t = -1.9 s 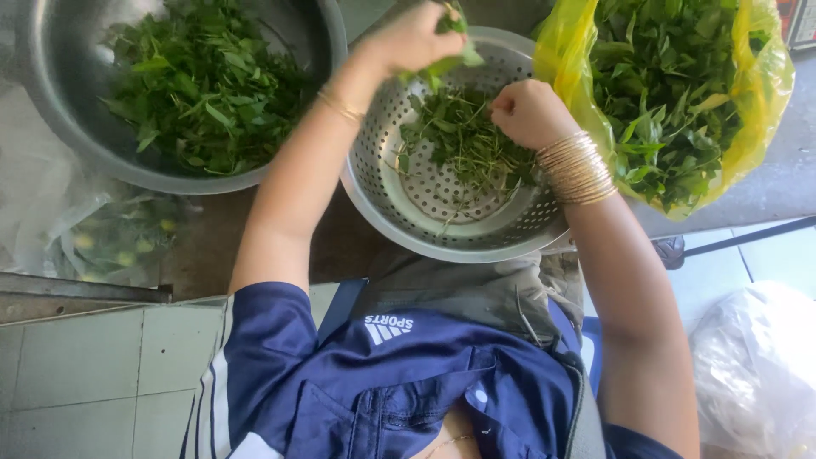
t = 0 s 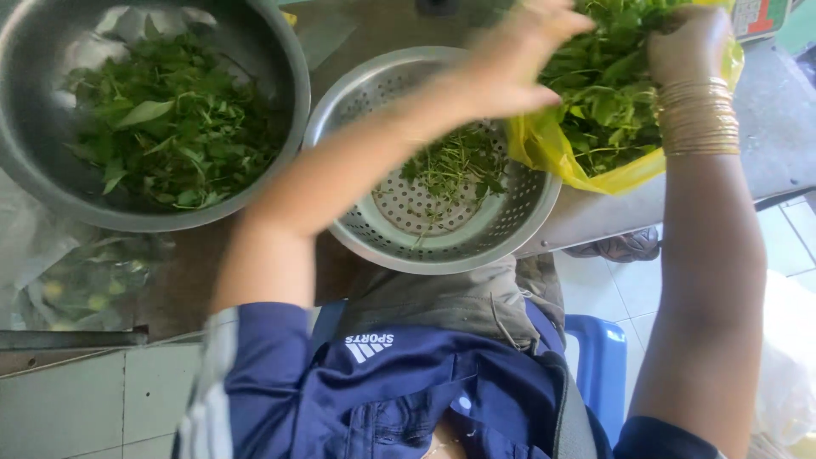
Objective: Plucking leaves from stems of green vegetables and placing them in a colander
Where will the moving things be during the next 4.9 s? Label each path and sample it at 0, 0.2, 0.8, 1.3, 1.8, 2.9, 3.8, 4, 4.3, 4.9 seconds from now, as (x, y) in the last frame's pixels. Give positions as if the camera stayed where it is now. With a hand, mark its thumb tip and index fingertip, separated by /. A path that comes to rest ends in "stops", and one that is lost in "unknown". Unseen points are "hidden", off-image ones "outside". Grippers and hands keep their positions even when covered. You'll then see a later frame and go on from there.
bunch of leafy green stems: (618, 45) (637, 26) (643, 53) (667, 2) outside outside (439, 160) (443, 155) (438, 148) (430, 160)
left hand: (557, 98)/(588, 23) (599, 109)/(653, 35) (606, 49)/(630, 31) unknown
right hand: (655, 42)/(657, 34) (671, 51)/(684, 16) (633, 120)/(663, 79) (700, 14)/outside (672, 2)/outside (661, 17)/outside (529, 79)/(509, 74) (560, 45)/(561, 48) (553, 44)/(551, 46) (451, 74)/(450, 76)

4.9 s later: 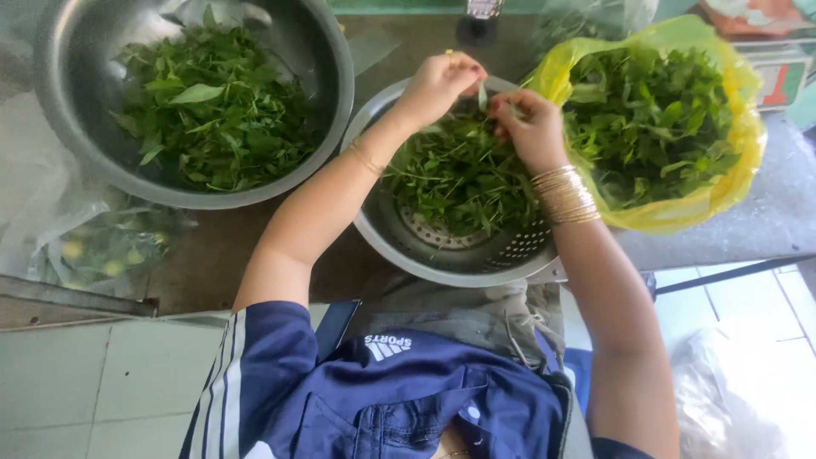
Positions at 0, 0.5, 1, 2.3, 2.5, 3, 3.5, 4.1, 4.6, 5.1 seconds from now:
small green sprig: (487, 99) (513, 114) (491, 107) (501, 99) (497, 104) (495, 104) hidden hidden hidden hidden
left hand: (477, 74)/(486, 80) (494, 116)/(490, 111) (472, 110)/(473, 113) (464, 69)/(473, 64) (491, 101)/(493, 105) (487, 97)/(490, 102) (457, 75)/(472, 77) (502, 118)/(503, 118) (482, 94)/(482, 102) (495, 138)/(476, 147)
right hand: (495, 99)/(494, 101) (494, 105)/(497, 107) (507, 109)/(502, 103) (510, 114)/(506, 113) (507, 117)/(504, 115) (508, 116)/(503, 117) (492, 139)/(499, 140) (502, 114)/(503, 114) (509, 110)/(507, 121) (522, 102)/(526, 113)

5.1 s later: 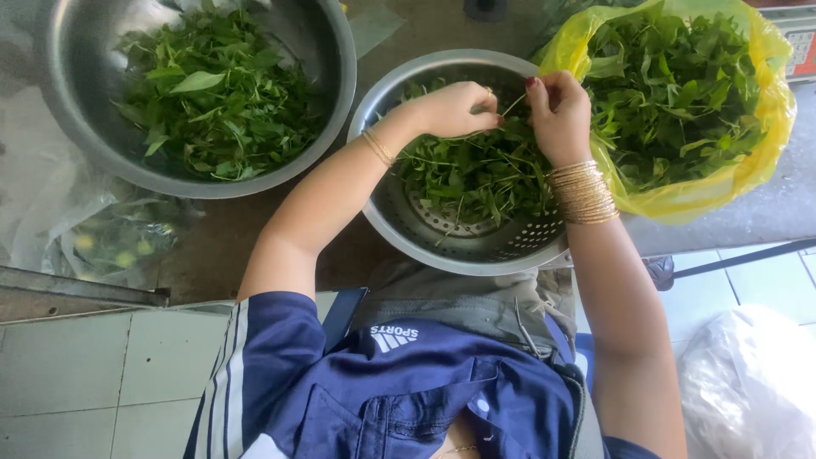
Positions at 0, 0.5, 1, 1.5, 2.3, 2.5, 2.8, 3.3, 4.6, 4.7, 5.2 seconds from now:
long thin green sprig: (507, 110) (511, 110) (504, 108) (509, 108) (512, 104) (512, 108) (479, 174) hidden hidden hidden hidden
left hand: (503, 120)/(483, 130) (486, 123)/(493, 136) (487, 120)/(494, 130) (495, 118)/(490, 133) (483, 107)/(489, 125) (473, 87)/(491, 98) (467, 60)/(480, 69) (481, 53)/(478, 56) (507, 100)/(498, 103) (498, 107)/(498, 110) (480, 106)/(495, 113)
right hand: (532, 80)/(536, 92) (534, 77)/(538, 91) (509, 96)/(509, 106) (533, 80)/(534, 92) (542, 74)/(541, 90) (538, 76)/(534, 94) (469, 144)/(478, 165) (512, 103)/(512, 112) (524, 99)/(518, 103) (520, 101)/(516, 104) (514, 105)/(511, 107)

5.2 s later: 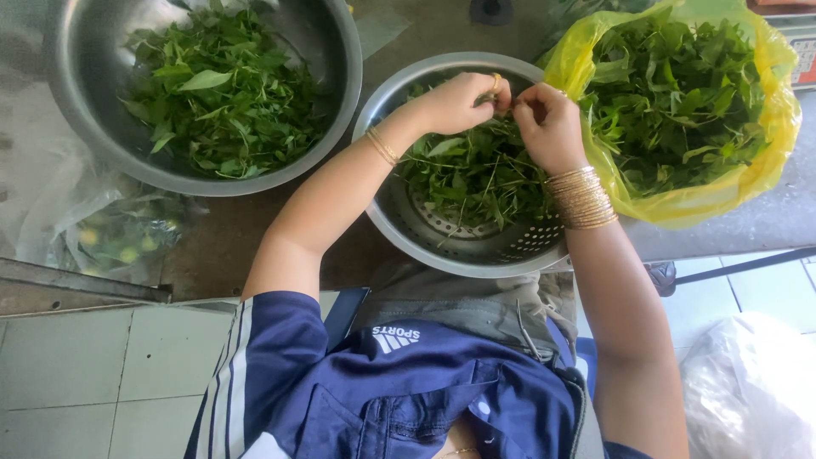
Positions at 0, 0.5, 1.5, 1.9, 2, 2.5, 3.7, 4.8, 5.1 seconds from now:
broad-leaved green sprig: hidden hidden hidden hidden hidden (498, 122) (510, 92) (506, 91) (502, 89)
left hand: (487, 108)/(502, 115) (500, 102)/(482, 115) (484, 82)/(488, 108) (456, 40)/(478, 42) (460, 42)/(480, 45) (487, 112)/(499, 115) (486, 71)/(503, 52) (488, 71)/(484, 67) (481, 59)/(476, 65)
right hand: (521, 108)/(518, 109) (538, 94)/(535, 94) (535, 93)/(534, 95) (500, 121)/(500, 134) (503, 123)/(502, 119) (502, 139)/(499, 126) (537, 89)/(529, 86) (532, 87)/(523, 95) (530, 88)/(520, 98)

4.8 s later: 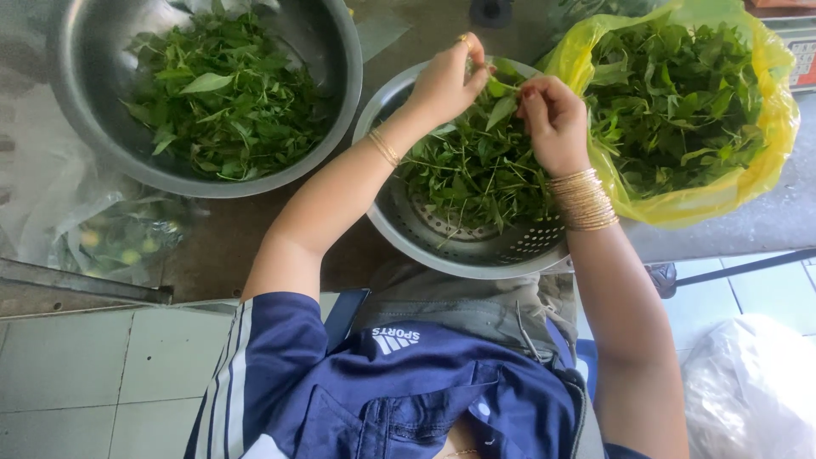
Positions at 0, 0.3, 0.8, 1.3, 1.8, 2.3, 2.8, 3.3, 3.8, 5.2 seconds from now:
left hand: (486, 73)/(482, 69) (479, 61)/(474, 66) (479, 59)/(477, 47) (489, 95)/(482, 102) (495, 99)/(494, 98) (492, 96)/(493, 111) (494, 84)/(500, 91) (492, 86)/(502, 87) (493, 72)/(494, 75) (513, 107)/(499, 116)
right hand: (530, 89)/(521, 96) (528, 90)/(518, 99) (547, 90)/(537, 97) (511, 100)/(513, 96) (519, 102)/(520, 102) (513, 106)/(514, 105) (516, 106)/(514, 104) (513, 107)/(513, 105) (519, 104)/(516, 104) (552, 76)/(546, 83)

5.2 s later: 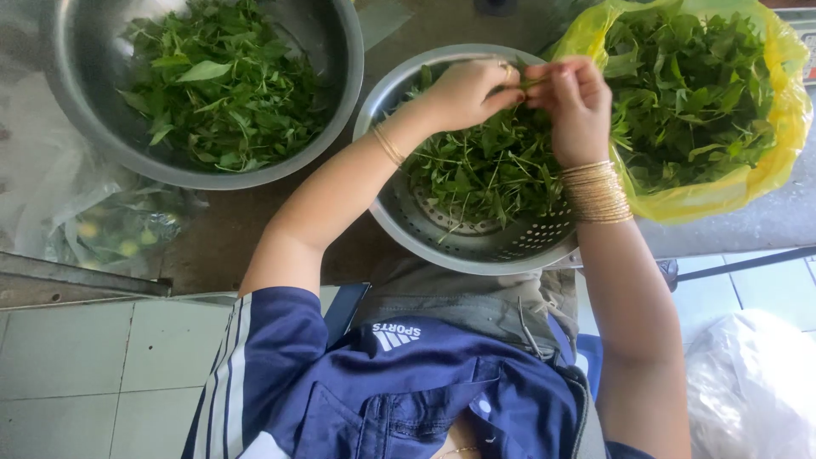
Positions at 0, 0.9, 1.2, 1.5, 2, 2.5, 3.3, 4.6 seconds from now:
leafy green sprig: hidden (464, 144) (521, 64) (518, 41) (514, 76) (523, 72) (518, 103) (510, 87)
left hand: (519, 97)/(505, 106) (487, 62)/(486, 70) (473, 39)/(478, 38) (476, 13)/(482, 10) (500, 67)/(502, 72) (479, 11)/(485, 16) (490, 36)/(500, 33) (516, 70)/(510, 70)
right hand: (561, 64)/(555, 72) (467, 146)/(478, 149) (524, 102)/(524, 102) (531, 99)/(525, 94) (534, 94)/(529, 91) (527, 88)/(520, 93) (530, 85)/(521, 91) (513, 101)/(509, 99)

